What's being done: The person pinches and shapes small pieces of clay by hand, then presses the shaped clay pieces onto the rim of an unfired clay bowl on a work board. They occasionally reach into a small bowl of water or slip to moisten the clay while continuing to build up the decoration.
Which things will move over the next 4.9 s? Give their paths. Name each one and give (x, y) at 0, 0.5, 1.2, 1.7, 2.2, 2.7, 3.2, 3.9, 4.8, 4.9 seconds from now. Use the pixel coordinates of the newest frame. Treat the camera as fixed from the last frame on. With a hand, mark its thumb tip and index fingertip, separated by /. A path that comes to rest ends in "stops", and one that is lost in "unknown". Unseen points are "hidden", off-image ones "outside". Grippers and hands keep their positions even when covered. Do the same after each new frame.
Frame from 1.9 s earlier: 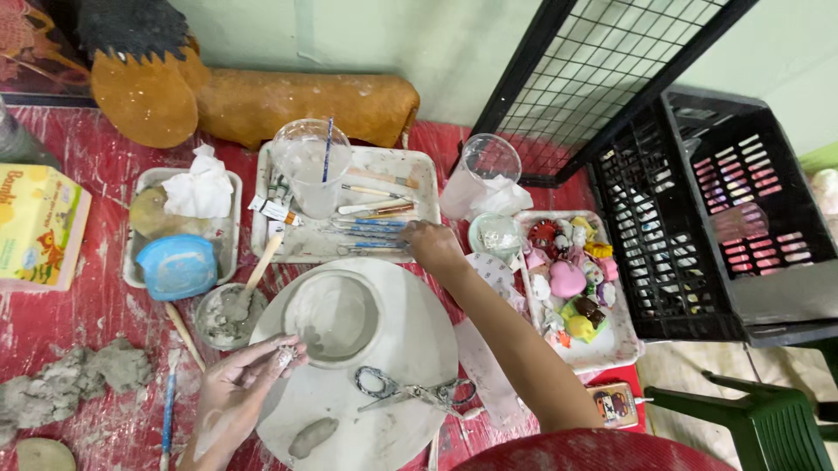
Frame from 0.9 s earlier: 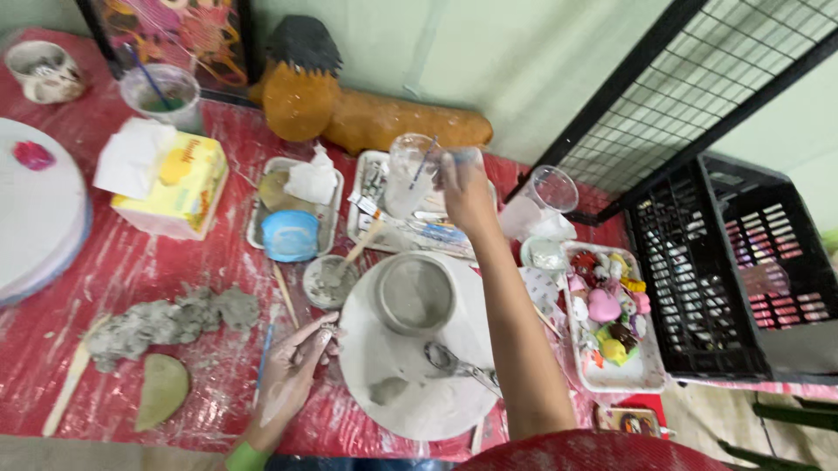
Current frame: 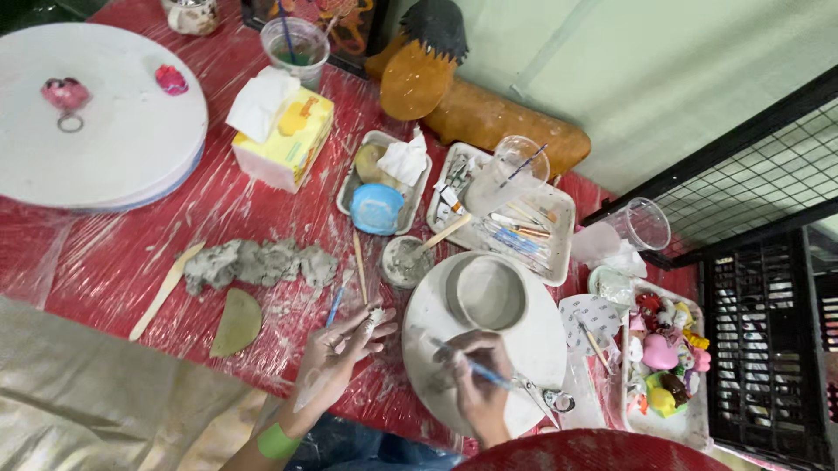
blue-handled clay tool: (482, 370) (446, 363) (460, 358) (462, 353) (464, 363) (459, 359) (454, 361) (416, 368) (340, 335) (332, 331)
small gray clay flower piece: (376, 314) (389, 329) (391, 330) (395, 334) (381, 331) (382, 331) (382, 330) (374, 330) (346, 321) (358, 326)
left hand: (368, 326)/(377, 301) (381, 343)/(388, 316) (382, 339)/(392, 315) (386, 346)/(395, 321) (380, 337)/(391, 321) (378, 338)/(390, 323) (378, 336)/(391, 318) (370, 336)/(375, 323) (343, 333)/(344, 308) (350, 337)/(348, 317)
right hand: (454, 352)/(460, 347) (428, 355)/(429, 348) (441, 350)/(440, 346) (442, 344)/(439, 343) (440, 350)/(436, 344) (437, 350)/(433, 344) (434, 350)/(430, 346) (392, 355)/(391, 341) (367, 352)/(358, 326) (372, 356)/(365, 344)

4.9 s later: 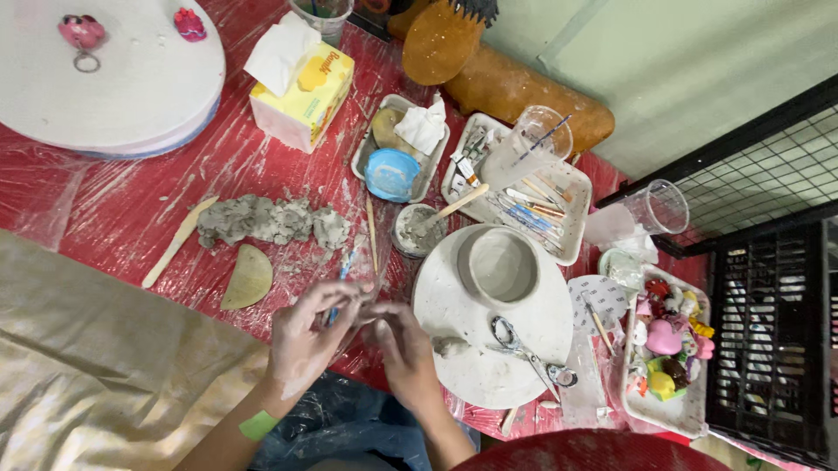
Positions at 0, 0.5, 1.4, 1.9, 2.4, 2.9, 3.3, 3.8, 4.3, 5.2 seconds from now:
small gray clay flower piece: (365, 296) (404, 331) (407, 338) (413, 339) (410, 338) (413, 337) (415, 343) (413, 339) (413, 338) (418, 348)
left hand: (357, 306)/(356, 285) (395, 340)/(392, 327) (396, 339)/(393, 328) (394, 352)/(400, 337) (395, 346)/(395, 317) (399, 344)/(395, 311) (400, 349)/(399, 311) (399, 345)/(396, 306) (404, 347)/(398, 302) (404, 354)/(399, 297)
right hand: (377, 327)/(371, 314) (411, 333)/(407, 329) (411, 343)/(416, 328) (416, 345)/(427, 342) (416, 344)/(426, 343) (422, 345)/(430, 342) (425, 346)/(431, 338) (424, 345)/(433, 331) (423, 347)/(428, 339) (425, 351)/(430, 339)

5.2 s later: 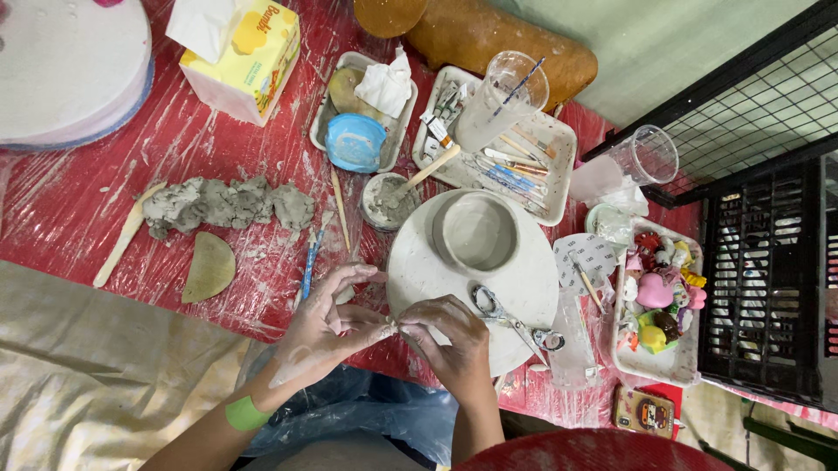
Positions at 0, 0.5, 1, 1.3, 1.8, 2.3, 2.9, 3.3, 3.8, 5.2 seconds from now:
small gray clay flower piece: (394, 324) (393, 327) (400, 327) (402, 318) (402, 323) (400, 327) (400, 327) (403, 330) (412, 319) (409, 321)
left hand: (381, 332)/(372, 274) (383, 333)/(379, 275) (382, 326)/(383, 276) (386, 327)/(396, 303) (388, 325)/(387, 311) (388, 328)/(387, 321) (386, 328)/(387, 319) (372, 311)/(369, 305) (190, 217)/(193, 212) (269, 258)/(278, 241)
right hand: (402, 327)/(406, 315) (400, 335)/(405, 326) (414, 332)/(418, 322) (409, 328)/(416, 311) (413, 322)/(417, 307) (410, 327)/(412, 311) (411, 328)/(414, 310) (413, 328)/(416, 312) (423, 316)/(426, 307) (418, 332)/(433, 304)

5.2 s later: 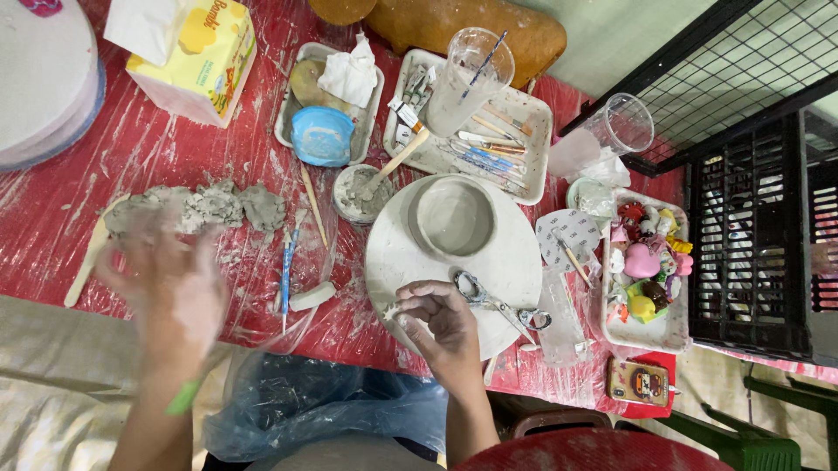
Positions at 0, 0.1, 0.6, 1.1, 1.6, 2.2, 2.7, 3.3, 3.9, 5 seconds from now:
small gray clay flower piece: (392, 311) (389, 313) (391, 324) (391, 317) (393, 322) (389, 323) (391, 320) (392, 323) (392, 321) (380, 324)
left hand: (243, 261)/(250, 243) (298, 284)/(306, 264) (377, 330)/(383, 314) (377, 324)/(381, 312) (372, 328)/(384, 322) (362, 340)/(380, 326) (377, 329)/(380, 317) (381, 332)/(381, 323) (379, 329)/(381, 315) (364, 325)/(378, 308)
right hand: (401, 322)/(414, 292) (400, 324)/(414, 292) (398, 331)/(426, 286) (397, 326)/(413, 283) (399, 329)/(411, 289) (397, 331)/(403, 280) (401, 324)/(408, 275) (398, 328)/(401, 283) (402, 324)/(400, 276) (391, 327)/(398, 296)

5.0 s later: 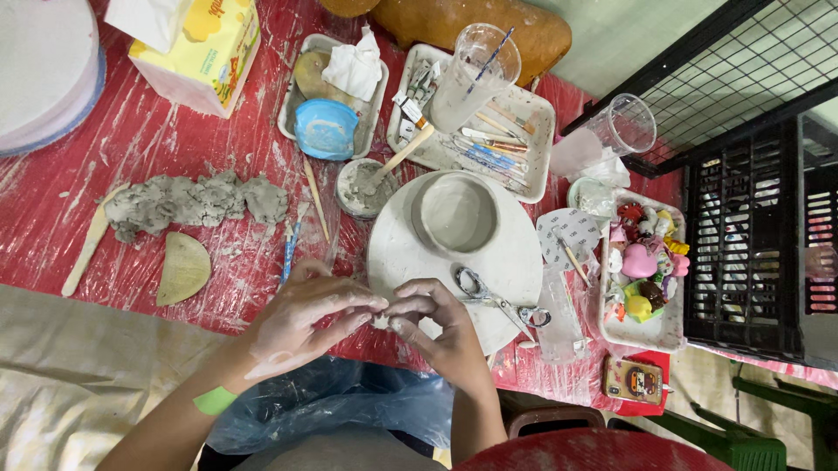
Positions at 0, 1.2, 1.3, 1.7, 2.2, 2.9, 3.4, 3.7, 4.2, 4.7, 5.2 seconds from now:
left hand: (366, 321)/(380, 305) (198, 238)/(201, 225) (285, 278)/(297, 264) (377, 319)/(377, 309) (381, 337)/(381, 312) (373, 325)/(374, 301) (374, 325)/(376, 283) (375, 325)/(376, 286) (377, 324)/(372, 289) (380, 325)/(380, 295) (379, 323)/(375, 290)
right hand: (392, 323)/(399, 293) (395, 316)/(406, 269) (396, 318)/(412, 266) (398, 323)/(419, 268) (405, 317)/(425, 267) (399, 319)/(405, 309) (397, 320)/(399, 311) (394, 326)/(399, 319) stops

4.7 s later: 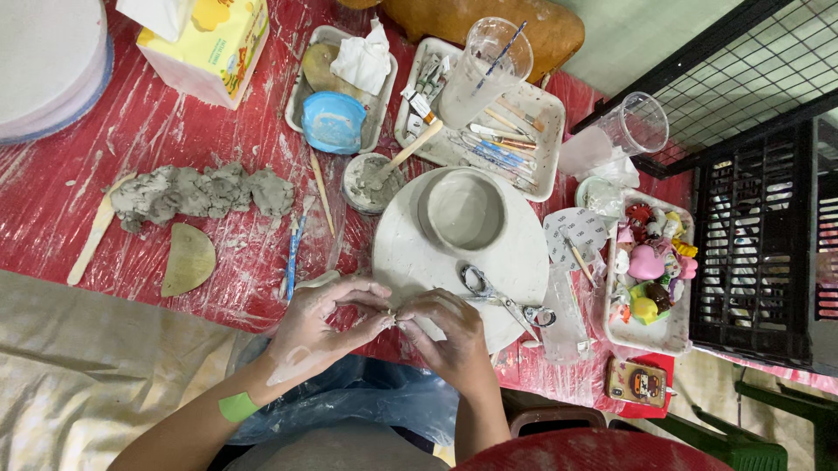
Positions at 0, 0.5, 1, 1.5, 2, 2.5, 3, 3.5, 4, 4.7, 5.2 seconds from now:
left hand: (384, 323)/(385, 293) (384, 321)/(380, 287) (388, 319)/(376, 302) (387, 316)/(376, 296) (384, 321)/(388, 300) (382, 320)/(388, 297) (391, 318)/(390, 303) (390, 324)/(394, 316) (390, 330)/(392, 322) (391, 335)/(398, 311) (393, 321)/(389, 301)
right hand: (399, 322)/(405, 311) (401, 325)/(407, 315) (400, 324)/(410, 315) (406, 320)/(413, 309) (415, 313)/(417, 305) (412, 314)/(414, 309) (411, 322)/(418, 303) (406, 328)/(415, 297) (404, 334)/(411, 287) (405, 328)/(416, 279) (467, 313)/(475, 291)

